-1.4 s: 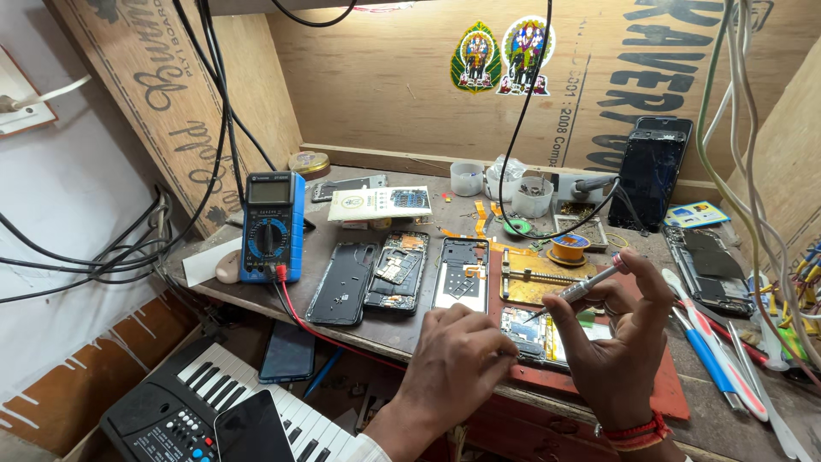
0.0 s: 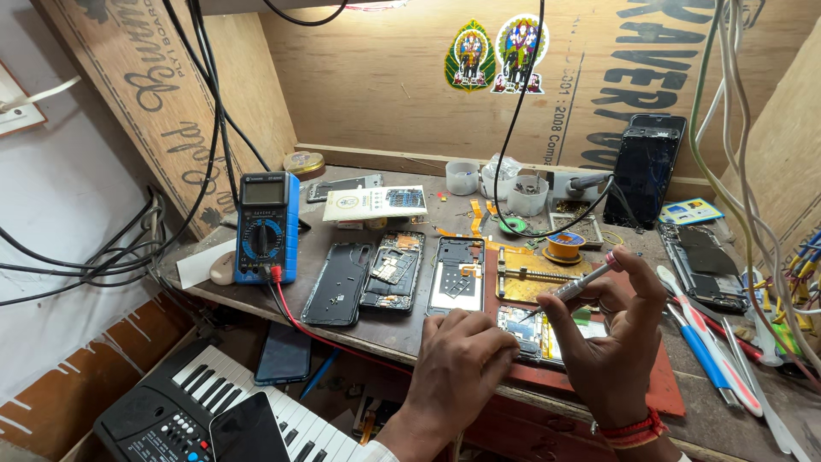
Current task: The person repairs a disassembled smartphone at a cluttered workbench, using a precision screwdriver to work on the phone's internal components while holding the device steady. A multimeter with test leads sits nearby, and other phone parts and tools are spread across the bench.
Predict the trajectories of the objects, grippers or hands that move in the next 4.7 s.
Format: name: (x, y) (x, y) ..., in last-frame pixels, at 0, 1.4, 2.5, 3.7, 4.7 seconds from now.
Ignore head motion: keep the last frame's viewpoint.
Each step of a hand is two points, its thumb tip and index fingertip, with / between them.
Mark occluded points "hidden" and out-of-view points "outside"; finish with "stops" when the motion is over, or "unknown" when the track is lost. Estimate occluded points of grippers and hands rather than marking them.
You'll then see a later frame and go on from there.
silver precision screwdriver with pink cap: (571, 289) (573, 289) (544, 302) (532, 310) (525, 312)
left hand: (514, 354)/(511, 350) (507, 345)/(507, 343) (487, 361)/(490, 349) stops
right hand: (542, 300)/(615, 252) (543, 300)/(614, 252) (523, 315)/(560, 256) (520, 332)/(543, 272) (520, 330)/(533, 272)

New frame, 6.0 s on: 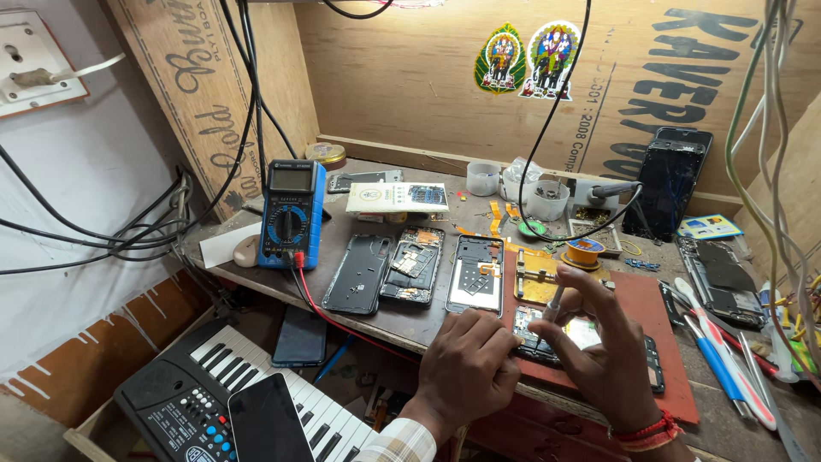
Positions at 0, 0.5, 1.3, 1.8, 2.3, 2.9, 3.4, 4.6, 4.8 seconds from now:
silver precision screwdriver with pink cap: (552, 309) (552, 309) (550, 313) (554, 308) (609, 295) (588, 295) (584, 302) stops
right hand: (534, 332)/(563, 269) (539, 330)/(563, 272) (535, 331)/(560, 272) (538, 327)/(566, 268) (588, 298)/(639, 255) (569, 300)/(606, 257) stops

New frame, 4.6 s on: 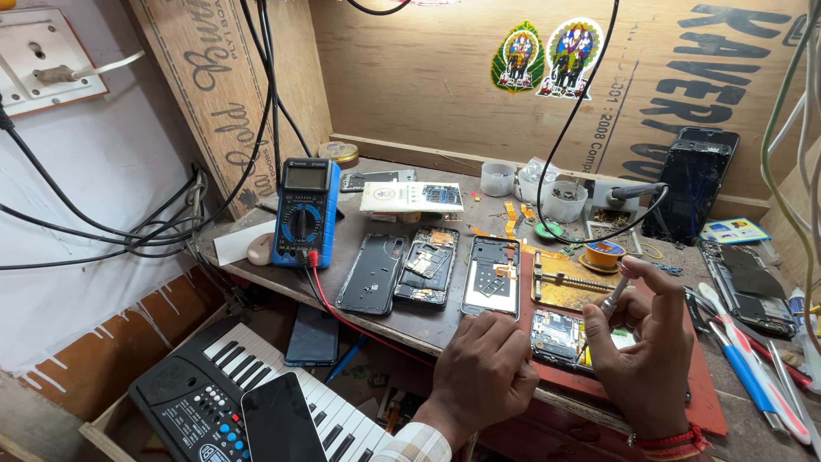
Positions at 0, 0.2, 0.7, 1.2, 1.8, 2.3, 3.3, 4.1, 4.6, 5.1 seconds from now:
silver precision screwdriver with pink cap: (608, 305) (606, 306) (598, 308) (596, 310) (634, 303) (650, 303) (723, 319) (702, 323) (693, 327) (713, 301)
left hand: (524, 360)/(515, 358) (522, 359)/(515, 359) (522, 360)/(513, 358) (521, 361)/(514, 358) (520, 358)/(513, 355) (525, 330)/(522, 319) (522, 329)/(534, 316) (537, 339)/(528, 329) (529, 336)/(523, 336) (542, 353)/(546, 321)
right hand: (589, 307)/(629, 262) (586, 307)/(625, 261) (593, 319)/(611, 268) (577, 318)/(607, 270) (627, 296)/(681, 260) (652, 297)/(719, 262) (709, 313)/(732, 287) (680, 286)/(656, 281) (662, 301)/(652, 288) (703, 311)/(736, 251)

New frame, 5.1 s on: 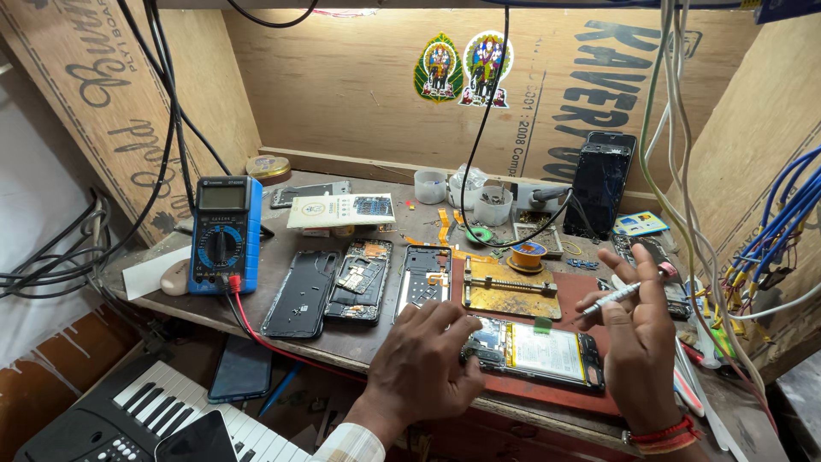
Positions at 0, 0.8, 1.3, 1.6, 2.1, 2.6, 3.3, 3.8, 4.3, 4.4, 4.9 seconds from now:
silver precision screwdriver with pink cap: (620, 294) (610, 289) (597, 293) (599, 294) (599, 295) (599, 296) (599, 293) (594, 297) stops
left hand: (469, 360)/(471, 328) (469, 377)/(466, 340) (445, 327)/(434, 312) (313, 273)/(308, 273) (303, 292)/(300, 290) (303, 286)/(299, 292) (496, 312)/(492, 311) (500, 321)/(495, 319) (502, 322)/(497, 321) (503, 323)/(499, 322) (486, 316)/(488, 314)
right hand: (612, 305)/(636, 245) (595, 297)/(681, 243) (578, 302)/(628, 248) (578, 302)/(629, 250) (580, 303)/(632, 251) (580, 303)/(630, 250) (578, 303)/(630, 251) stops

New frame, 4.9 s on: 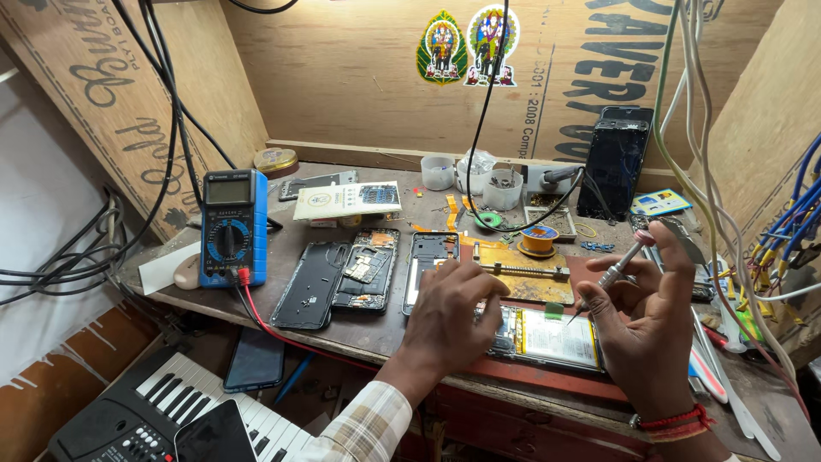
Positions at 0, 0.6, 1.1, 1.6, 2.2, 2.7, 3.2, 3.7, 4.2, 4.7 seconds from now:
silver precision screwdriver with pink cap: (608, 277) (608, 278) (607, 278) (607, 279) (606, 271) (561, 260) (548, 265) (544, 265) (541, 267) (524, 267)
left hand: (496, 301)/(499, 299) (496, 324)/(508, 312) (498, 324)/(509, 312) (499, 324)/(510, 312) (497, 326)/(508, 313) (498, 324)/(509, 311) (499, 320)/(501, 308) (499, 321)/(500, 310) stops
right hand: (589, 289)/(648, 228) (584, 288)/(645, 229) (586, 288)/(642, 231) (587, 288)/(642, 232) (590, 284)/(648, 224) (549, 270)/(590, 213) (546, 279)/(571, 221) (535, 279)/(562, 221) (531, 281)/(560, 222) (516, 279)/(525, 223)

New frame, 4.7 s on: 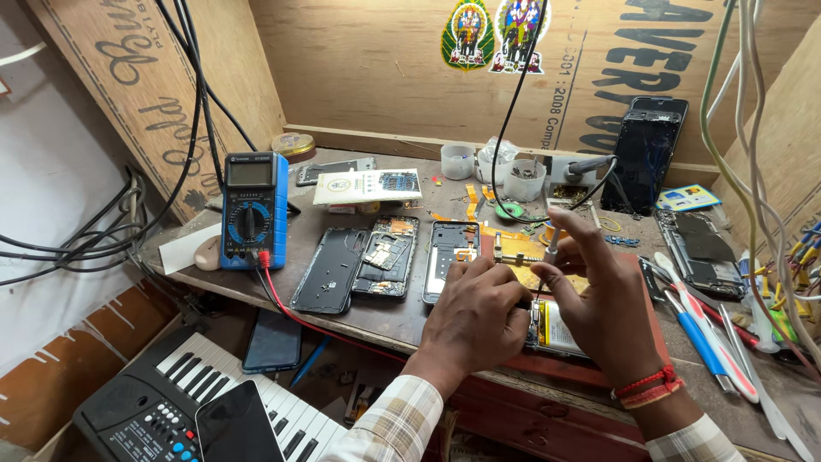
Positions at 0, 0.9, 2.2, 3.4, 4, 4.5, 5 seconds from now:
right hand: (541, 268)/(555, 210) (536, 262)/(534, 209) (546, 262)/(553, 210) (551, 275)/(575, 216) (556, 270)/(578, 217) (556, 274)/(581, 214) (555, 277)/(577, 215)

